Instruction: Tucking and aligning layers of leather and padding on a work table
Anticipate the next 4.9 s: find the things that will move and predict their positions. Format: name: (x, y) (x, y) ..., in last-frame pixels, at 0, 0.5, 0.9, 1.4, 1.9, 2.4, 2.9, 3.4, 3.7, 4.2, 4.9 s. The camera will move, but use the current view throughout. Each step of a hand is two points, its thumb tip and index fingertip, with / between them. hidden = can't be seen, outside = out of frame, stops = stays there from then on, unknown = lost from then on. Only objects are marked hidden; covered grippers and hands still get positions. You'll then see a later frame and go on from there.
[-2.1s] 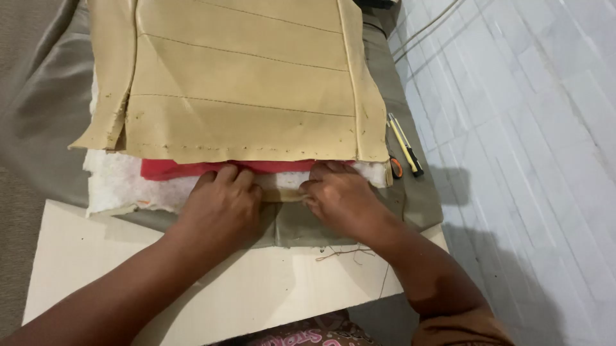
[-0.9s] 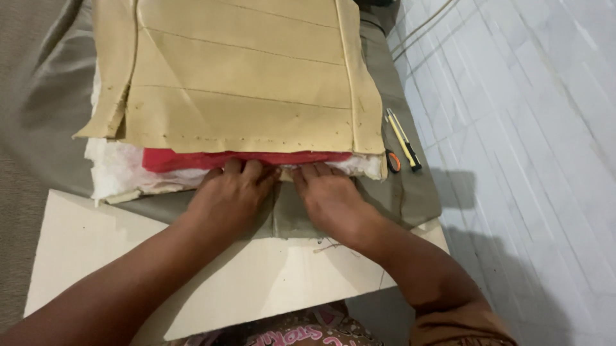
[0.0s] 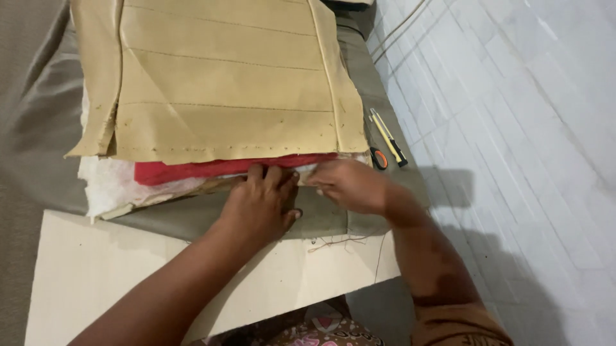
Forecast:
tan stitched leather panel: (223, 75) (223, 75) (223, 75) (223, 75) (226, 77) (225, 78) (227, 86) stops
white padding with leather backing: (166, 191) (165, 191) (176, 197) (177, 195) (192, 217) (189, 218) (187, 216) (176, 218) (174, 217) (169, 220) (167, 219)
red fabric layer: (231, 167) (232, 166) (231, 166) (231, 166) (231, 166) (231, 166) (204, 195) (178, 197) stops
left hand: (294, 220)/(289, 187) (300, 218)/(293, 183) (292, 208)/(284, 204) (264, 201)/(263, 203) (280, 222)/(283, 224) (281, 216)/(279, 216) (282, 212)/(277, 203) (280, 188)/(275, 179) (275, 185)/(268, 175) (271, 172)/(261, 172) (268, 179)/(263, 170)
right hand: (317, 191)/(312, 190) (340, 164)/(362, 161) (338, 193)/(337, 185) (329, 190)/(332, 186) (262, 162)/(250, 152) (275, 174)/(276, 150) (282, 165)/(283, 168) (286, 163)/(296, 171) (288, 164)/(301, 174) (278, 205)/(290, 202) (285, 163)/(293, 156)

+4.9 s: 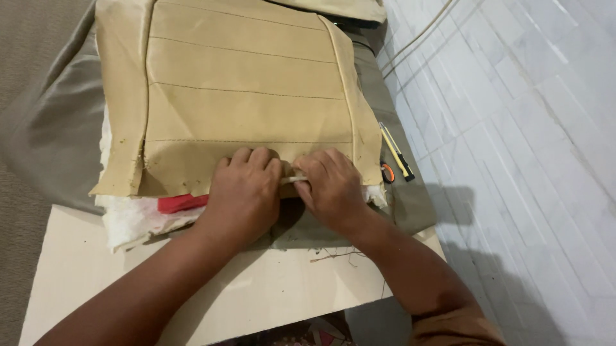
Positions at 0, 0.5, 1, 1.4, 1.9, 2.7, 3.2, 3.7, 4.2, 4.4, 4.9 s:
white padding with leather backing: (173, 222) (174, 221) (173, 221) (171, 223) (135, 214) (116, 210) (136, 215) (162, 217) (159, 220) (162, 218) (165, 221)
red fabric layer: (183, 203) (188, 203) (189, 202) (184, 206) (162, 204) hidden hidden (183, 199) (178, 201) (180, 201) (186, 204)
left hand: (274, 188)/(269, 178) (282, 184)/(276, 188) (277, 184)/(274, 190) (272, 193)/(272, 192) (265, 176)/(265, 181) (217, 196)/(209, 189) (228, 176)/(229, 193) (287, 196)/(290, 175) (281, 190)/(283, 179) (299, 196)/(291, 171) (297, 176)/(312, 161)
right hand: (290, 173)/(299, 166) (297, 182)/(294, 170) (298, 179)/(306, 186) (296, 184)/(306, 188) (287, 183)/(302, 185) (298, 183)/(306, 180) (299, 176)/(309, 187) (313, 177)/(310, 177) (324, 177)/(329, 172) (324, 171)/(334, 179) (322, 182)/(326, 176)

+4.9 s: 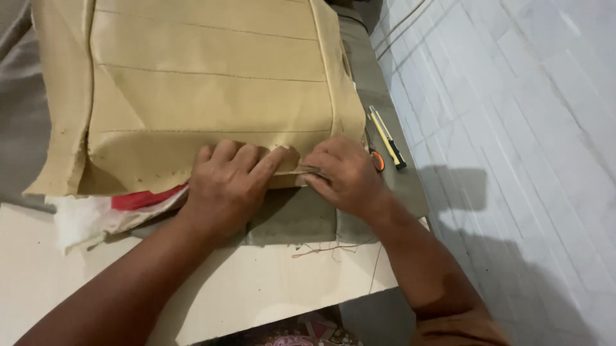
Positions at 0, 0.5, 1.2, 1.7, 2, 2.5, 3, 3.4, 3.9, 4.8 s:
red fabric layer: (144, 199) (142, 197) (144, 196) (143, 197) (145, 198) (143, 197) (141, 201) (130, 198) (129, 200) (137, 196)
left hand: (269, 166)/(285, 149) (272, 162)/(277, 154) (277, 167)/(269, 167) (274, 170)/(258, 171) (269, 169)/(256, 171) (274, 168)/(261, 173) (281, 182)/(272, 179) (244, 158)/(235, 165) (256, 165)/(254, 163) (266, 197)/(252, 192)
right hand: (299, 173)/(302, 166) (295, 162)/(296, 154) (308, 167)/(307, 170) (333, 143)/(360, 123) (334, 145)/(340, 135) (310, 173)/(332, 153) (299, 165)/(289, 158) (301, 163)/(299, 161) (280, 184)/(284, 166) (293, 181)/(289, 168)

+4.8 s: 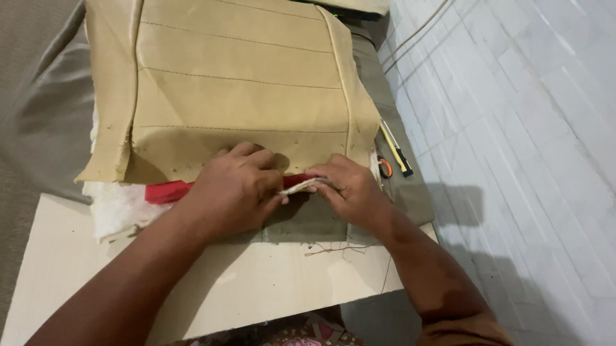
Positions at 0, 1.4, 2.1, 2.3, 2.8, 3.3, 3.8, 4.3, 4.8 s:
white padding with leather backing: (141, 213) (149, 215) (150, 215) (149, 215) (150, 216) (156, 213) (149, 214) stops
left hand: (284, 197)/(272, 192) (293, 188)/(282, 185) (287, 182)/(272, 181) (289, 182)/(274, 181) (286, 177)/(287, 167) (296, 184)/(288, 187) (286, 168)/(290, 153) (276, 174)/(277, 165) (282, 171)/(279, 165)
right hand: (311, 182)/(306, 170) (308, 182)/(309, 181) (313, 177)/(309, 176) (311, 178)/(311, 166) (315, 168)/(315, 164) (314, 169)/(317, 148) (318, 164)/(322, 167) (318, 164)/(321, 169) (304, 233)/(308, 190)

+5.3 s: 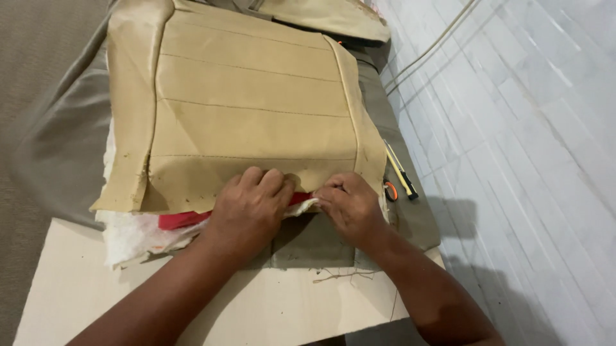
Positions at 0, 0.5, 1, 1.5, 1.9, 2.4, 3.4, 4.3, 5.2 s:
white padding with leather backing: (156, 240) (158, 241) (156, 240) (155, 239) (155, 240) (154, 239) (153, 240) (154, 241) (189, 244)
red fabric layer: (183, 220) (182, 219) (183, 219) (186, 217) (184, 218) (183, 217) (182, 217) (186, 217) (223, 210)
left hand: (290, 198)/(286, 193) (286, 203)/(278, 202) (292, 194)/(276, 200) (301, 201)/(290, 205) (307, 204)/(290, 204) (298, 199)/(284, 204) (302, 197)/(286, 203) (304, 197)/(291, 198) (333, 234)/(347, 205)
right hand: (314, 199)/(316, 194) (323, 194)/(324, 192) (317, 199)/(324, 193) (332, 217)/(344, 200) (343, 206)/(348, 206) (327, 209)/(333, 201) (363, 196)/(372, 196) (368, 198)/(360, 174) (369, 168)/(372, 164)

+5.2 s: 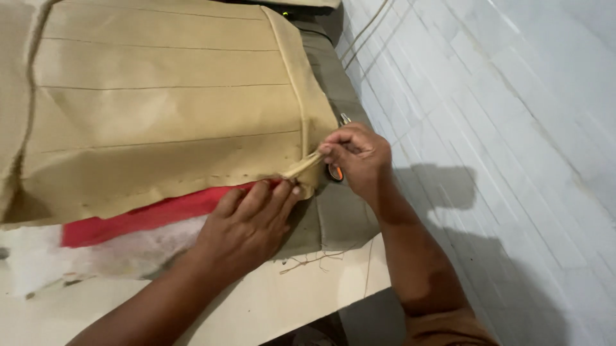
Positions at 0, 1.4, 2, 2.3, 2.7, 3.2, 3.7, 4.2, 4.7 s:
tan stitched leather panel: (162, 102) (159, 108) (159, 107) (159, 107) (158, 106) (156, 105) (153, 108) (151, 108) (177, 110)
white padding with leather backing: (125, 257) (122, 251) (119, 251) (114, 251) (110, 251) (105, 251) (108, 250) (106, 249) (118, 257)
red fabric layer: (159, 213) (136, 222) (125, 225) (119, 223) (119, 220) (121, 219) (123, 221) (121, 221) (140, 230)
left hand: (290, 221)/(301, 188) (263, 212)/(254, 216) (267, 207)/(249, 203) (255, 186)/(240, 187) (249, 183)/(247, 173) (252, 182)/(244, 189) (259, 187)/(248, 195) (258, 189)/(248, 199) (248, 185)/(240, 193)
right hand: (323, 146)/(326, 140) (291, 211)/(290, 179) (290, 195)/(296, 190) (284, 189)/(287, 168) (287, 183)/(292, 179) (288, 181)/(288, 172) (274, 179)/(285, 187) (271, 176)/(270, 180) (284, 180)/(281, 174)

